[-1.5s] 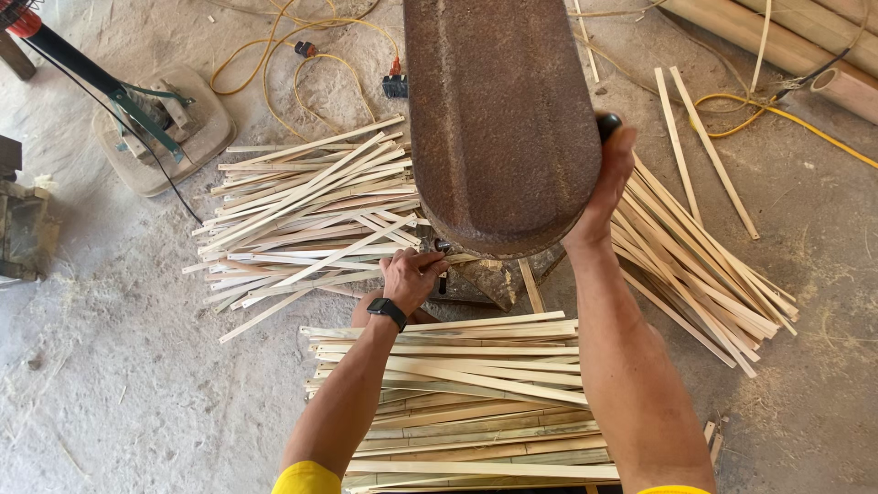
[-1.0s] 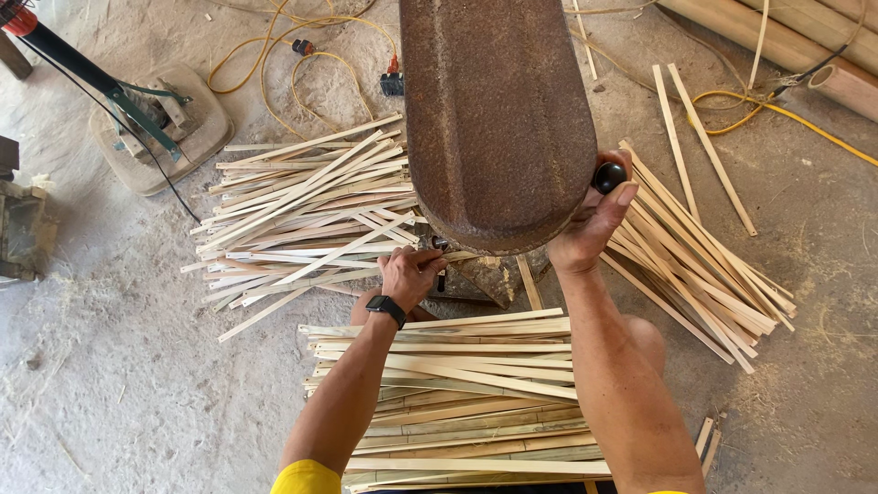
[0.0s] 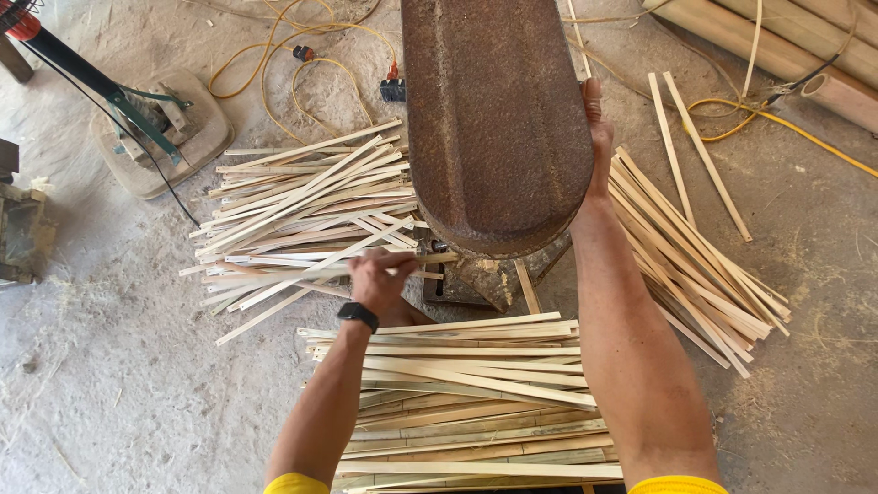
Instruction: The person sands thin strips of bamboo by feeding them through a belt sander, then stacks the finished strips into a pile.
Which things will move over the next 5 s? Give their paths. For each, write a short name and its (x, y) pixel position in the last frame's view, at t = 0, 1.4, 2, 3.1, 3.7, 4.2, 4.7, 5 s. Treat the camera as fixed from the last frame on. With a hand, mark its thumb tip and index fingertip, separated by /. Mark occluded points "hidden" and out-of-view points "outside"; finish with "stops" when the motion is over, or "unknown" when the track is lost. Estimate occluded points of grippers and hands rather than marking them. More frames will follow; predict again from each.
black ball-knob machine lever: hidden (587, 97) (605, 169) (598, 185) hidden hidden (575, 75) (575, 78)
thin bamboo strip: (343, 270) (356, 276) (357, 275) (356, 277) (321, 294) stops
thin bamboo strip: hidden hidden hidden hidden hidden (426, 297) (360, 285) (354, 282)
left hand: (416, 263)/(414, 258) (431, 264)/(432, 256) (430, 262)/(433, 256) (443, 258)/(434, 256) (452, 281)/(453, 277) (461, 291)/(463, 291) (427, 270)/(426, 264) (430, 265)/(426, 259)
right hand: (594, 85)/(547, 111) (596, 108)/(549, 133) (621, 180)/(583, 179) (587, 194)/(570, 177) (590, 76)/(562, 75) (587, 82)/(557, 79) stops

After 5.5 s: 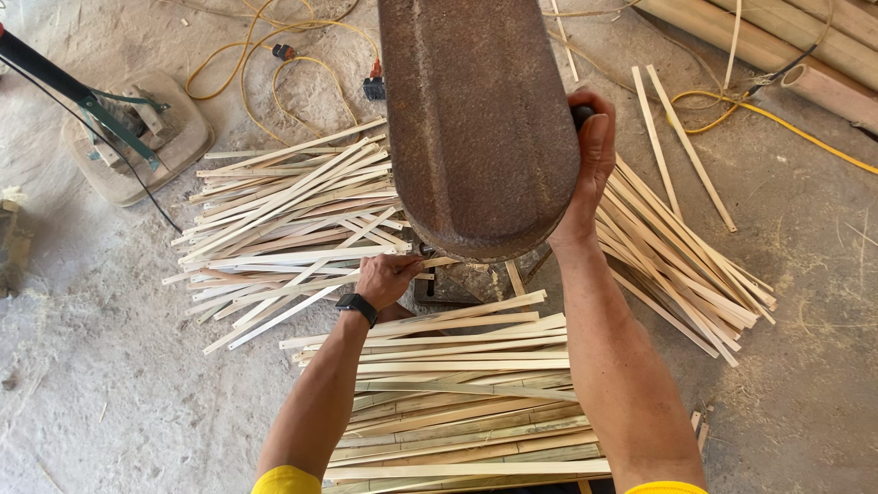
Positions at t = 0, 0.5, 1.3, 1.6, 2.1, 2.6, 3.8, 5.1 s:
black ball-knob machine lever: (582, 117) (585, 163) (587, 180) (588, 184) (590, 203) (583, 127) (578, 98) (593, 196)
thin bamboo strip: (346, 279) (350, 276) (351, 274) (351, 275) (352, 275) (352, 278) (312, 277) (312, 277)
left hand: (419, 265)/(420, 260) (431, 261)/(424, 262) (433, 260)/(424, 263) (435, 260)/(424, 263) (435, 259)/(423, 265) (434, 261)/(424, 266) (424, 269)/(424, 261) (437, 258)/(425, 258)
right hand: (598, 128)/(563, 114) (600, 177)/(573, 153) (602, 193)/(581, 168) (601, 198)/(582, 176) (601, 214)/(583, 193) (584, 140)/(565, 128) (591, 109)/(554, 98) (603, 208)/(586, 185)

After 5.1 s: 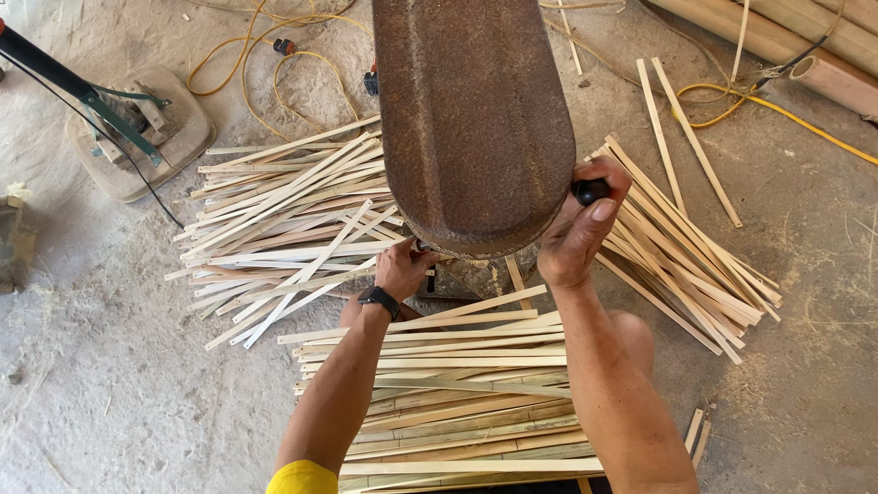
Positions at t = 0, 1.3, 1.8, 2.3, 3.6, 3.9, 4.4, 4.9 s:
black ball-knob machine lever: (591, 191) (565, 83) (567, 84) (570, 94) (587, 181) (569, 87) (567, 78) (569, 79)
thin bamboo strip: (414, 321) (411, 320) (352, 280) (350, 277) (349, 278) (354, 275) hidden hidden
thin bamboo strip: hidden hidden (427, 321) (427, 321) (427, 321) (427, 321) (427, 314) (373, 279)
left hand: (437, 254)/(424, 255) (473, 312)/(468, 313) (433, 265)/(430, 257) (435, 262)/(434, 254) (434, 261)/(434, 254) (433, 261)/(434, 256) (474, 302)/(473, 300) (435, 272)/(433, 265)
right hand: (602, 203)/(585, 180) (577, 90)/(540, 84) (583, 93)/(544, 84) (586, 109)/(546, 99) (599, 194)/(578, 170) (582, 92)/(542, 99) (578, 86)/(541, 92) (577, 88)/(542, 90)

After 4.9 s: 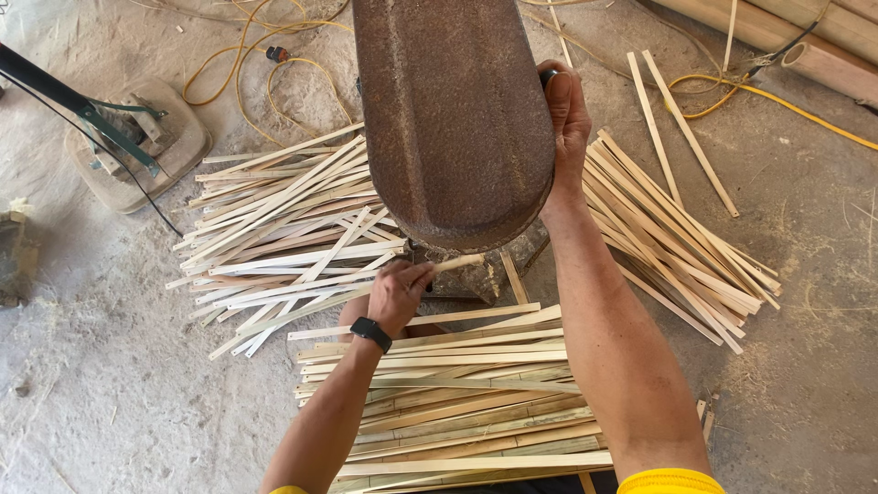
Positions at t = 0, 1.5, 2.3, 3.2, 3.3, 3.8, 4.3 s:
black ball-knob machine lever: (547, 78) (571, 163) (565, 118) (542, 78) (543, 78) (543, 78) (553, 96)
thin bamboo strip: (368, 283) (344, 279) (341, 282) hidden hidden hidden hidden
thin bamboo strip: (414, 321) (414, 321) (414, 321) (379, 307) (359, 287) (346, 282) (343, 282)
left hand: (429, 274)/(427, 267) (419, 261)/(421, 253) (419, 261)/(422, 254) (442, 275)/(453, 272) (423, 270)/(431, 264) (432, 256)/(425, 255) (434, 255)/(423, 251)
right hand: (556, 87)/(521, 90) (580, 179)/(558, 153) (575, 135)/(542, 122) (554, 85)/(519, 92) (556, 85)/(518, 92) (552, 86)/(516, 90) (561, 112)/(525, 104)

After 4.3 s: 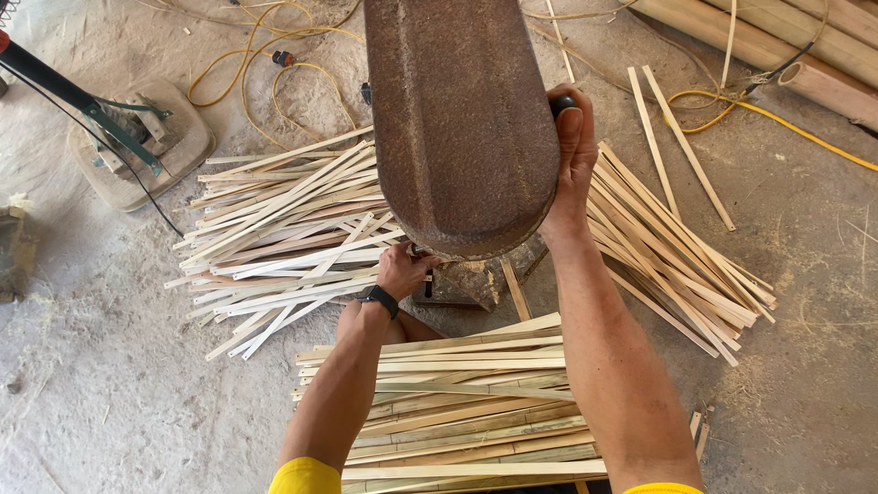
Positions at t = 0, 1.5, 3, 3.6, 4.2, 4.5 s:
black ball-knob machine lever: (561, 106) (578, 196) (551, 79) (554, 78) (551, 85) (574, 133)
thin bamboo strip: hidden hidden (419, 305) (343, 286) stops
left hand: (437, 259)/(426, 255) (439, 257)/(410, 241) (468, 293)/(473, 283) (422, 269)/(418, 258) stops
right hand: (569, 121)/(534, 113) (588, 212)/(572, 185) (561, 88)/(528, 78) (564, 88)/(534, 78) (559, 99)/(530, 84) (581, 151)/(556, 123)

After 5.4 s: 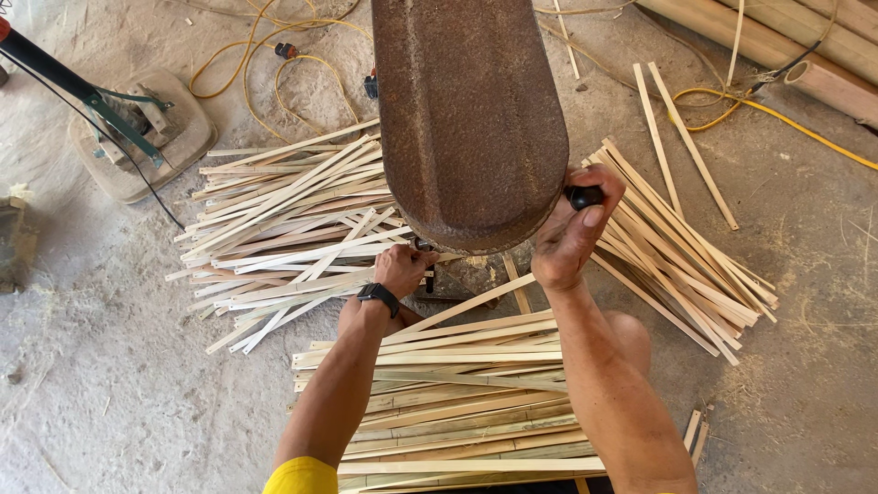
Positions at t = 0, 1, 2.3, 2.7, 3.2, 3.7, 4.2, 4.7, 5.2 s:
black ball-knob machine lever: (584, 196) (561, 86) (574, 106) (585, 162) (585, 190) (563, 88) (560, 74) stops
thin bamboo strip: (420, 324) (432, 313) (355, 284) (353, 285) (355, 284) (353, 285) (318, 295) (318, 295) hidden
thin bamboo strip: hidden hidden hidden hidden hidden (436, 331) (433, 327) (416, 320) (349, 288)
left hand: (434, 254)/(422, 266) (488, 303)/(487, 284) (433, 261)/(431, 255) (434, 262)/(431, 255) (433, 262)/(430, 256) (433, 264)/(431, 258) (467, 314)/(467, 307) (463, 300)/(465, 301) (418, 262)/(420, 255)
right hand: (592, 210)/(577, 185) (572, 97)/(540, 85) (580, 123)/(548, 109) (590, 180)/(570, 157) (592, 207)/(576, 180) (573, 92)/(539, 94) (565, 86)/(539, 74) stops

